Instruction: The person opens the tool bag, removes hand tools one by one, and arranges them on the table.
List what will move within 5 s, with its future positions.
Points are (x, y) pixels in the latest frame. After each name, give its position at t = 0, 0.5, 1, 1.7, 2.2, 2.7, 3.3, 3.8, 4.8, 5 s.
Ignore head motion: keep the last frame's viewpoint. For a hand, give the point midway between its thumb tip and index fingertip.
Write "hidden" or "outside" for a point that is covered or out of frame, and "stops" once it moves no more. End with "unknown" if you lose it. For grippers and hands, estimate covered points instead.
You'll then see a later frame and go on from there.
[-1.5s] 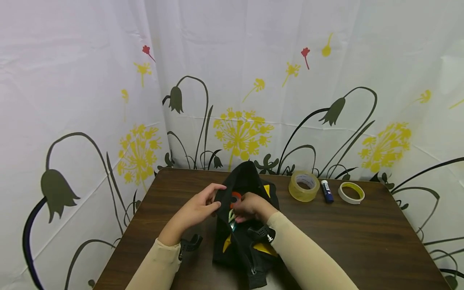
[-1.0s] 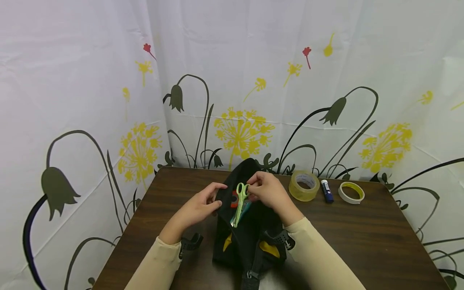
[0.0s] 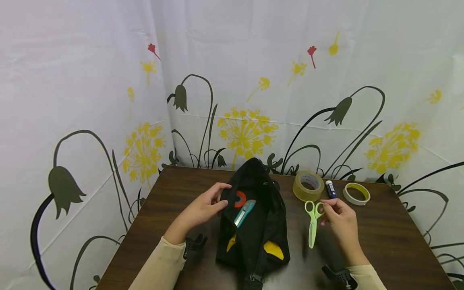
light green scissors: (313, 221) (308, 232) (310, 229) stops
right hand: (311, 201) (302, 213) (304, 211) (304, 212) (311, 203) (273, 181) (238, 185) (236, 195) (241, 208) (239, 208)

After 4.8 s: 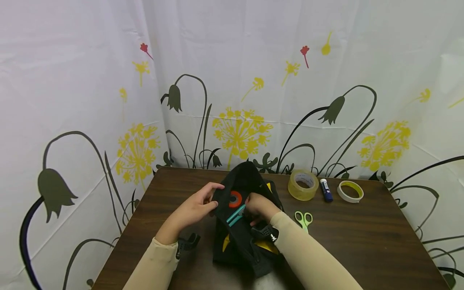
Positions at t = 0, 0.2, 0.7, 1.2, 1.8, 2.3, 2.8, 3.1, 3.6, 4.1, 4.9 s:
teal utility knife: (236, 215) (237, 215) (238, 212) (265, 192) (318, 206) (336, 229) (334, 230) stops
right hand: (236, 208) (235, 208) (233, 194) (262, 175) (310, 189) (323, 212) (319, 213) (320, 215) (320, 216) (326, 214) (260, 181)

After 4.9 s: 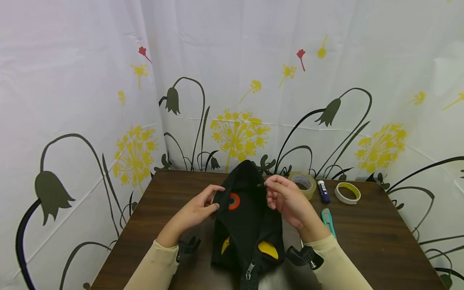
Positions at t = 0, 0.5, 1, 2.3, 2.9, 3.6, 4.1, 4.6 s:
orange tape roll: (233, 201) (233, 201) (233, 201) (234, 206) (236, 195) (273, 185) (331, 208) (355, 227)
right hand: (257, 182) (227, 185) (228, 198) (226, 205) (230, 191) (271, 181) (329, 202) (350, 221)

